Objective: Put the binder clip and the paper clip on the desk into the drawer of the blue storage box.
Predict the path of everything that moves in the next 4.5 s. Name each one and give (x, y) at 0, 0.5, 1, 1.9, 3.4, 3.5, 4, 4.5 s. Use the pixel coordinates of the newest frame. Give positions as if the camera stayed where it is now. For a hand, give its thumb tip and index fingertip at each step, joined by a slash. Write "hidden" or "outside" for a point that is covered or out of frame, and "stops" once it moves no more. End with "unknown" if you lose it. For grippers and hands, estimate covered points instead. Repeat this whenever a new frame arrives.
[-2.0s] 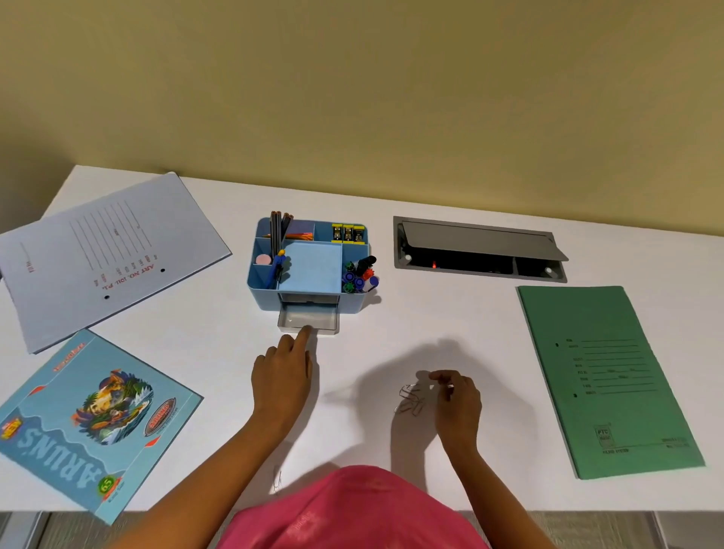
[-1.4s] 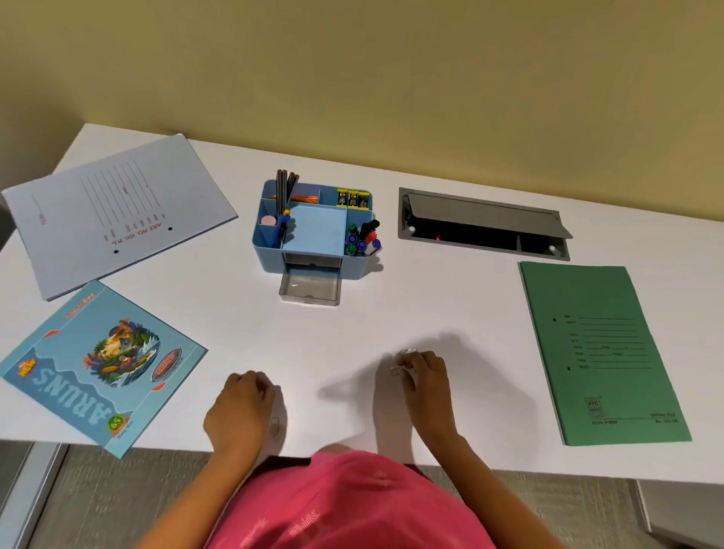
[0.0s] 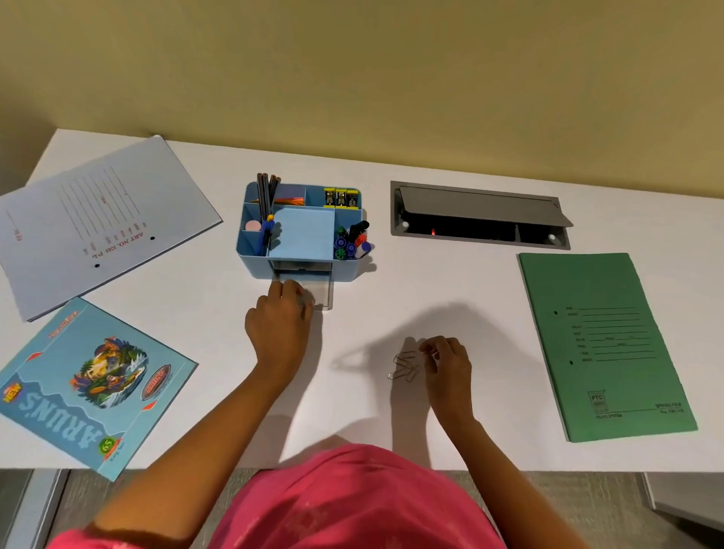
bunch of silver paper clips: (404, 366) (401, 365) (385, 355) (387, 364) (304, 298) (304, 298) (390, 363) hidden
left hand: (304, 306)/(293, 302) (264, 363)/(254, 349) (269, 368)/(249, 338) stops
right hand: (428, 356)/(422, 349) (412, 382)/(415, 375) (386, 353)/(390, 359) (397, 354)/(394, 350) (336, 295)/(330, 292) (363, 312)/(355, 309) (405, 371)/(403, 364) (386, 329)/(383, 331)

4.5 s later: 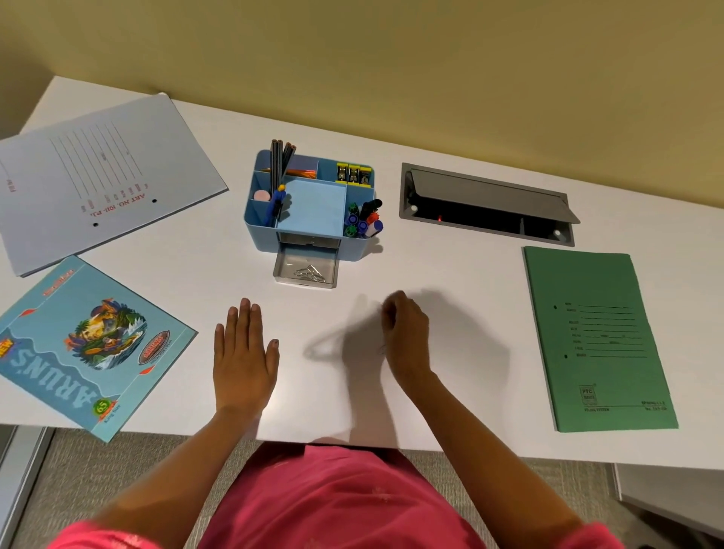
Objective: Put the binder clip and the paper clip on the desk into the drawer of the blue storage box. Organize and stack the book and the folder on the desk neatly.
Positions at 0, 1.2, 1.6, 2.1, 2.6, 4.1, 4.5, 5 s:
small clear plastic drawer: (307, 267) (307, 267) (307, 267) (307, 267) (307, 267) (309, 252) stops
bunch of silver paper clips: hidden (392, 344) (387, 351) (306, 272) (306, 272) hidden hidden hidden
left hand: (269, 342)/(251, 310) (269, 341)/(250, 310) (270, 341)/(251, 310) (270, 342)/(251, 311) (268, 337)/(254, 310) (279, 270)/(292, 255) (247, 216)/(282, 239) (250, 217)/(258, 232)
right hand: (391, 311)/(387, 313) (402, 349)/(399, 335) (395, 356)/(391, 355) (346, 286)/(336, 288) (340, 280)/(329, 273) (330, 268)/(325, 256) (362, 252)/(346, 260) (373, 244)/(371, 248)

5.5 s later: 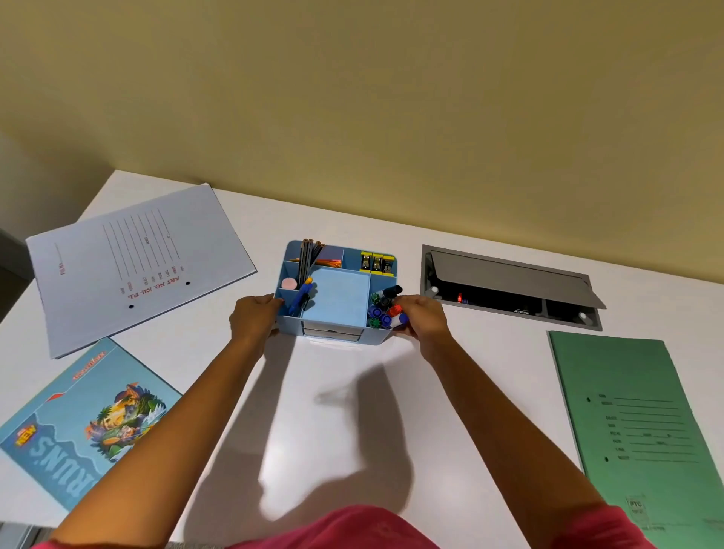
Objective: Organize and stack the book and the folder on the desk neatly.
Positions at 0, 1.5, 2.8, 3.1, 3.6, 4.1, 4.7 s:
blue desk organizer: (337, 293) (273, 208) stops
blue illustrated ARUN'S notebook: (100, 430) (100, 430) (100, 430) (100, 430) (112, 428) (189, 347) (372, 302)
left hand: (278, 300)/(275, 298) (216, 210)/(219, 211) (157, 408)/(162, 400) (108, 486)/(55, 516) (109, 493)/(97, 508) (154, 437)/(144, 425) (331, 342)/(328, 331)
right hand: (394, 300)/(394, 304) (315, 216)/(322, 216) (281, 378)/(279, 380) (213, 423)/(219, 400) (207, 432)/(212, 413) (265, 367)/(269, 362) (408, 339)/(412, 333)

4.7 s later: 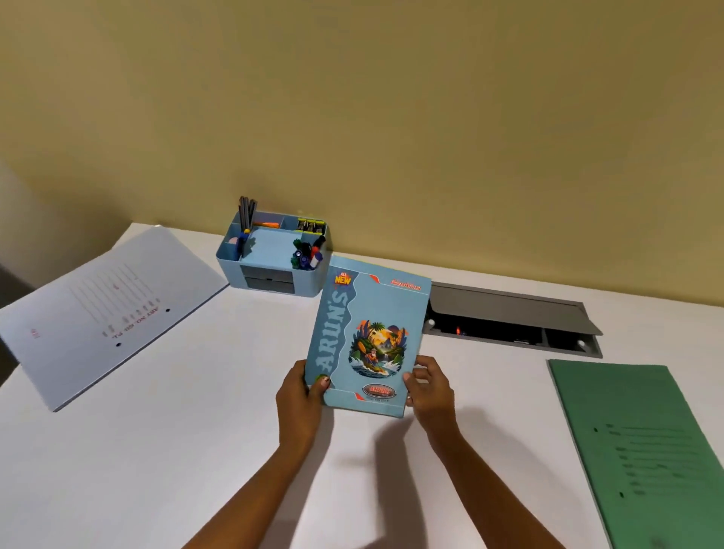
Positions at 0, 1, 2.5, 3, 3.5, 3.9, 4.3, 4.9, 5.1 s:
blue illustrated ARUN'S notebook: (366, 336) (370, 313) (372, 304) stops
pale lavender folder: (111, 309) (111, 309) (111, 309) (111, 309) (111, 309) (111, 309) (111, 309) (98, 327) (60, 304)
left hand: (326, 377)/(324, 366) (337, 338)/(323, 321) (333, 377)/(317, 350) (303, 461)/(301, 424) (191, 496)/(177, 463) (89, 432)/(61, 433) (74, 393)/(60, 384) (25, 407)/(24, 413) outside
right hand: (403, 372)/(407, 365) (411, 340)/(413, 327) (414, 381)/(412, 346) (377, 434)/(377, 407) (267, 430)/(255, 406) (211, 332)/(209, 305) (188, 315)/(199, 287) (182, 341)/(186, 312) (172, 339)/(171, 312)

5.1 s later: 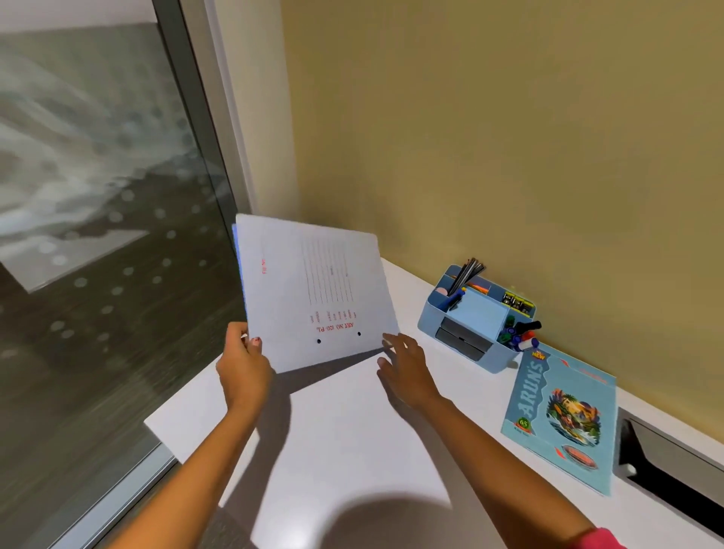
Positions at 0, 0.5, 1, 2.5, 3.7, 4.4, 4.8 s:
pale lavender folder: (317, 294) (418, 324) (597, 441) outside outside outside outside
left hand: (250, 336)/(254, 333) (307, 314)/(335, 287) (547, 380)/(501, 323) outside outside outside outside
right hand: (380, 358)/(384, 334) (505, 337)/(540, 306) (714, 516)/(723, 515) outside outside outside outside

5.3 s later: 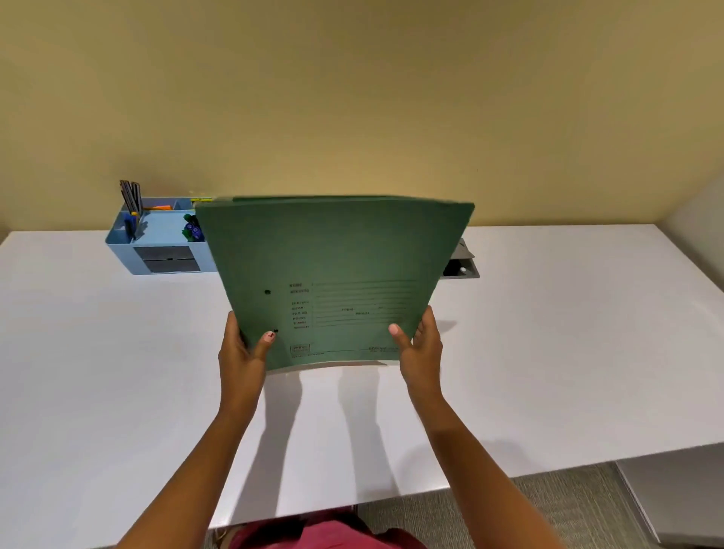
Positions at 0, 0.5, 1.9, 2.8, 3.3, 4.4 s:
green folder: (335, 285) (338, 313) (387, 265) (553, 262) (547, 277) (532, 273)
left hand: (271, 335)/(252, 302) (269, 329)/(253, 299) (325, 298)/(326, 279) (507, 308)/(485, 271) (516, 317)/(498, 288) (463, 316)/(465, 312)
right hand: (392, 326)/(405, 302) (393, 334)/(413, 308) (455, 346)/(455, 342) (580, 343)/(584, 338) (580, 337)/(582, 335) (568, 332)/(554, 348)

